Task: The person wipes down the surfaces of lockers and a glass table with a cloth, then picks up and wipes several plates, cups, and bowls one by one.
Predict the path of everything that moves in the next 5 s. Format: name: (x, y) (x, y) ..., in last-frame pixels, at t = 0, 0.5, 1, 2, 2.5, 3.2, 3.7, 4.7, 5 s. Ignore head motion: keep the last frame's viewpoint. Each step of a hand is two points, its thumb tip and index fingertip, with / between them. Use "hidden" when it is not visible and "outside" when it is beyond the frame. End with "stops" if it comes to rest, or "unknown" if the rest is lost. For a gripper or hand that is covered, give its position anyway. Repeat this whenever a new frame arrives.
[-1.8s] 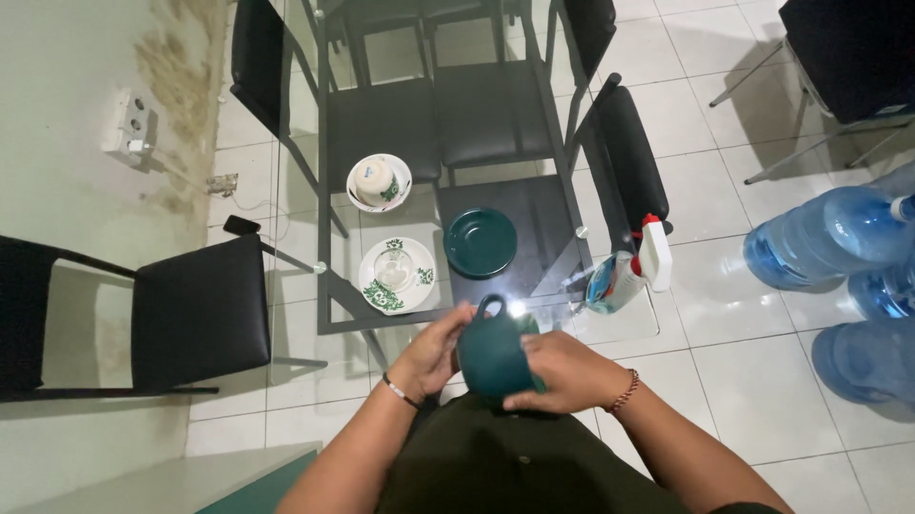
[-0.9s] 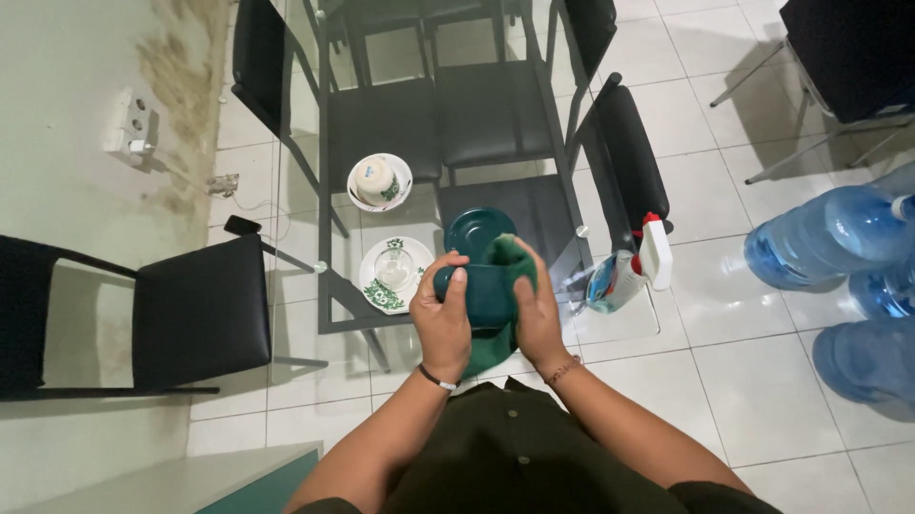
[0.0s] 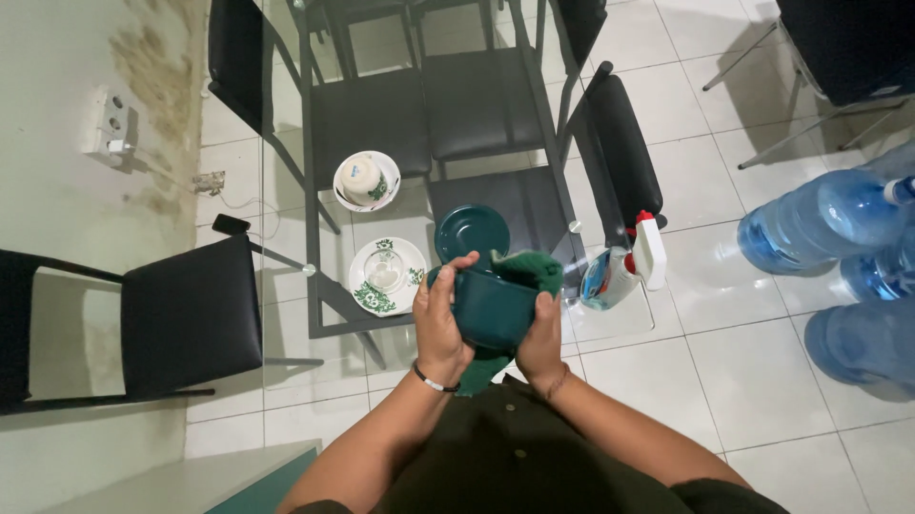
dark teal mug: (493, 308) (492, 312) (488, 342) (454, 309) (418, 254) (468, 224) (478, 235) (471, 230) (466, 226)
green cloth: (526, 274) (533, 301) (523, 294) (498, 287) (452, 288) (559, 324) (574, 327) (557, 320) (537, 323)
left hand: (445, 269)/(465, 262) (464, 274)/(478, 271) (476, 320)/(503, 299) (440, 320)/(461, 306) (409, 266)/(433, 260) (480, 255)/(474, 254) (493, 266)/(488, 262) (493, 268)/(477, 230) (430, 282)/(414, 238)
right hand: (540, 293)/(521, 271) (513, 338)/(519, 314) (525, 319)/(516, 280) (505, 276)/(495, 257) (438, 315)/(435, 279) (583, 308)/(571, 301) (591, 315)/(579, 308) (571, 313)/(563, 308) (554, 316)/(547, 306)

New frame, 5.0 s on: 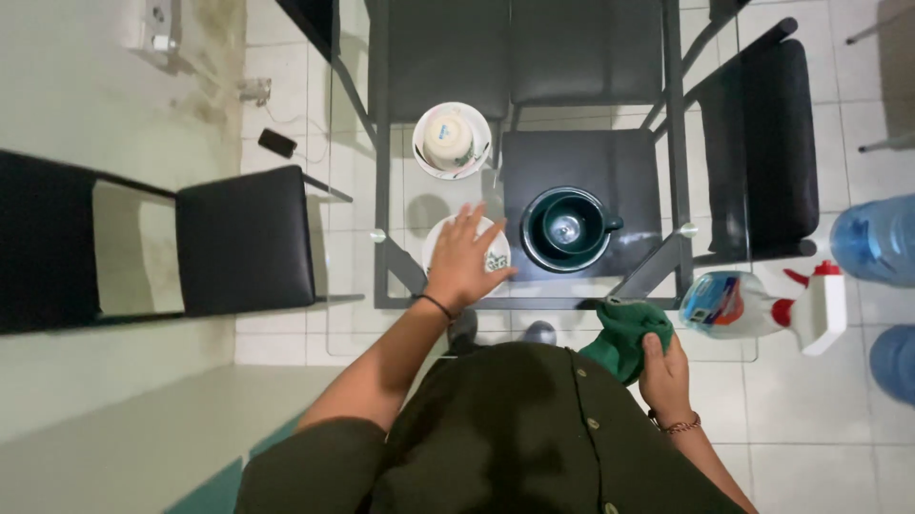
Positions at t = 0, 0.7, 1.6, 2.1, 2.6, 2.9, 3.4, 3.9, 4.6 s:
green cloth: (626, 337) (569, 358) (570, 347) (565, 333) (575, 304) (566, 341) (563, 342) (597, 357) (521, 315)
clear glass cup: (472, 254) (476, 247) (564, 323) (554, 318) (543, 311) (558, 327) (560, 321) (572, 344) (481, 285)
left hand: (515, 274)/(504, 221) (488, 268)/(487, 221) (568, 331)/(570, 282) (557, 315)/(553, 276) (545, 295)/(548, 280) (556, 332)/(556, 287) (553, 306)/(556, 278) (537, 306)/(562, 297) (442, 273)/(442, 280)
right hand: (650, 336)/(639, 319) (593, 359)/(592, 337) (567, 356)/(566, 311) (549, 363)/(548, 319) (551, 352)/(539, 323) (576, 355)/(553, 305) (565, 365)/(552, 304) (605, 368)/(580, 323) (535, 254)/(508, 255)

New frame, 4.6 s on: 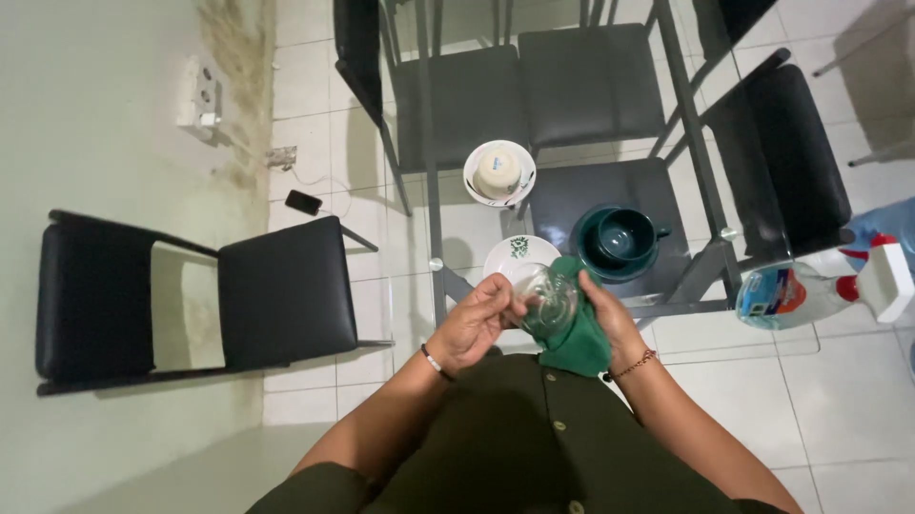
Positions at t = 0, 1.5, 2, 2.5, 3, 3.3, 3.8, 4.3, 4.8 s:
green cloth: (576, 328) (575, 237) (563, 260) (567, 332) (516, 297) (514, 304) (519, 331) (594, 351) (662, 284)
clear glass cup: (543, 298) hidden (540, 295) (520, 322) (494, 286) (494, 301) (510, 301) (552, 289) (648, 239)
left hand: (504, 292)/(504, 299) (512, 268)/(524, 251) (508, 277)/(524, 275) (497, 294)/(513, 298) (486, 249)/(512, 254) (501, 265)/(522, 273) (524, 320)/(528, 282) (523, 254)/(555, 264) (510, 265)/(532, 256)
right hand: (584, 269)/(555, 274) (510, 291)/(506, 257) (552, 271)/(547, 238) (550, 301)/(540, 288) (519, 330)/(504, 290) (522, 323)/(504, 291) (525, 315)/(506, 302) (583, 345)/(571, 293) (650, 275)/(642, 265)

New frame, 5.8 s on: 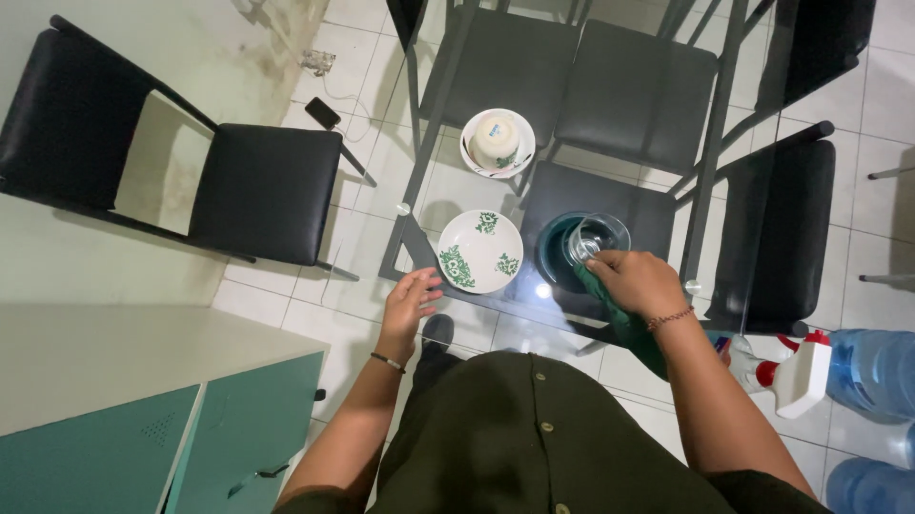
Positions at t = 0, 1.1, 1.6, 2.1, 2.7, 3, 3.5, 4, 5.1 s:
green cloth: (632, 326) (653, 341) (583, 384) (537, 357) (534, 279) (534, 272) (492, 295) (533, 269) (534, 260)
white saucer with green pattern: (479, 251) (482, 250) (494, 257) (486, 261) (472, 255) (469, 253) (464, 234) (464, 241) (470, 251)
left hand: (422, 275)/(433, 271) (454, 258)/(437, 244) (473, 253)/(465, 245) (470, 237)/(476, 238) (462, 224)/(475, 226) (459, 220)/(474, 226) (447, 205)/(461, 210) (451, 212)/(466, 218) (456, 220)/(472, 225)
right hand: (589, 264)/(592, 265) (603, 282)/(607, 263) (588, 346)/(573, 334) (544, 311)/(559, 295) (471, 260)/(484, 223) (483, 259)/(483, 225) (455, 288)/(460, 271) (479, 259)/(485, 230) (478, 249)/(485, 214)

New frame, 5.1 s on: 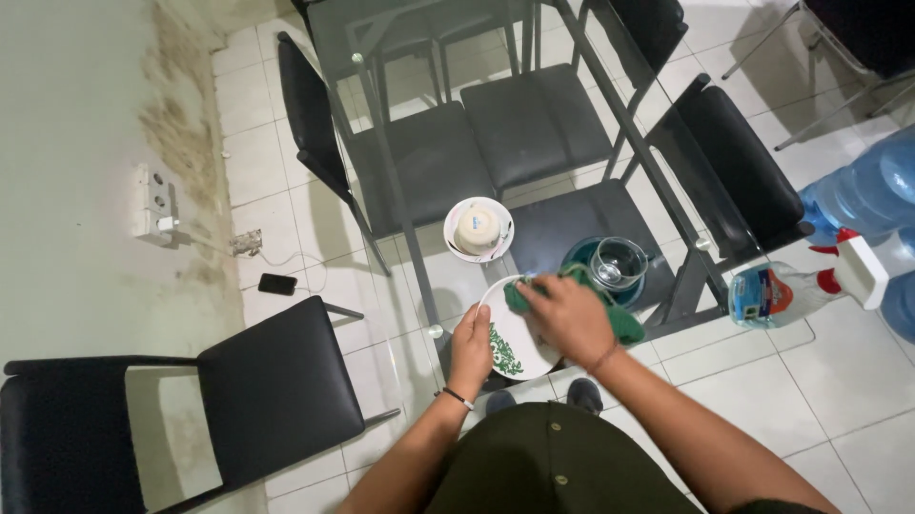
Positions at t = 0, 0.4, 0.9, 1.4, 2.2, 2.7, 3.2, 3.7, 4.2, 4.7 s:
green cloth: (579, 300) (543, 292) (563, 343) (569, 363) (569, 334) (532, 321) (553, 359) (564, 327) (553, 331) (594, 353)
white saucer with green pattern: (520, 327) (522, 331) (514, 323) (504, 334) (547, 368) (533, 366) (520, 356) (531, 357) (545, 366) (541, 367)
left hand: (486, 308)/(496, 303) (487, 309)/(497, 302) (479, 310)/(490, 307) (447, 332)/(467, 315) (549, 389)/(547, 373) (532, 380)/(527, 362) (506, 383)/(501, 363) (518, 388)/(507, 366) (539, 386)/(533, 367) (534, 394)/(527, 372)
right hand: (526, 320)/(514, 290) (526, 328)/(519, 291) (508, 381)/(496, 338) (540, 363)/(530, 337) (555, 333)/(536, 305) (541, 352)/(522, 323) (574, 394)/(547, 390) (570, 364)/(550, 338) (564, 373)/(536, 346) (550, 313)/(532, 307)

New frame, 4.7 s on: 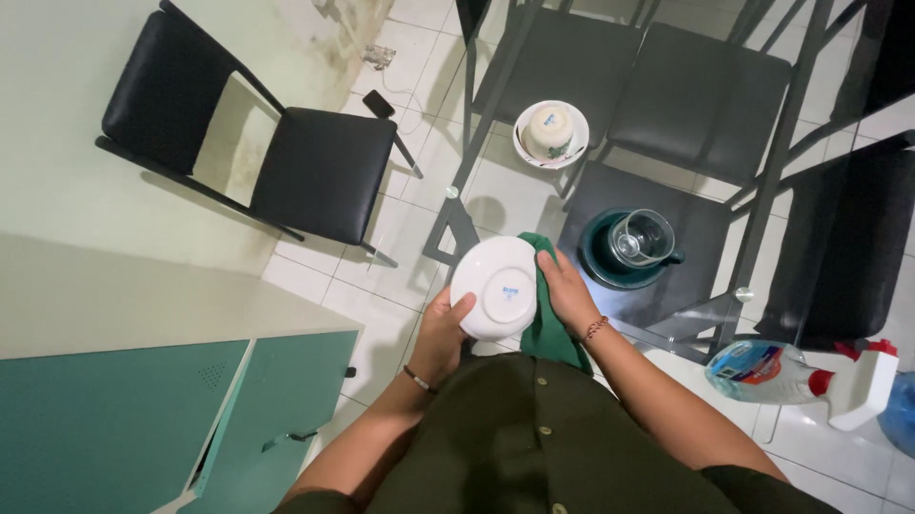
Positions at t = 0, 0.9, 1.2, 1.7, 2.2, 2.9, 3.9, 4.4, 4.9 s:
green cloth: (550, 317) (558, 286) (552, 282) (556, 289) (557, 291) (553, 294) (553, 313) (539, 209) (556, 294)
white saucer with green pattern: (496, 287) (491, 211) (495, 210) (503, 211) (507, 211) (507, 210) (503, 200) stops
cream cup with green pattern: (549, 130) (549, 130) (549, 130) (549, 130) (549, 130) (549, 130) (551, 136) (512, 214) (515, 290)
left hand: (470, 295)/(481, 280) (483, 253)/(500, 242) (483, 254)/(511, 246) (487, 257)/(515, 252) (488, 257)/(513, 256) (492, 274)/(511, 257) (561, 160)/(552, 114) (529, 240)/(538, 194) (507, 305)/(518, 253)
right hand: (541, 255)/(534, 245) (543, 299)/(550, 270) (539, 293)/(549, 266) (540, 297)/(554, 269) (539, 297)/(553, 272) (535, 300)/(549, 275) (533, 316)/(551, 291) (517, 236)/(530, 196) (536, 264)/(532, 258)

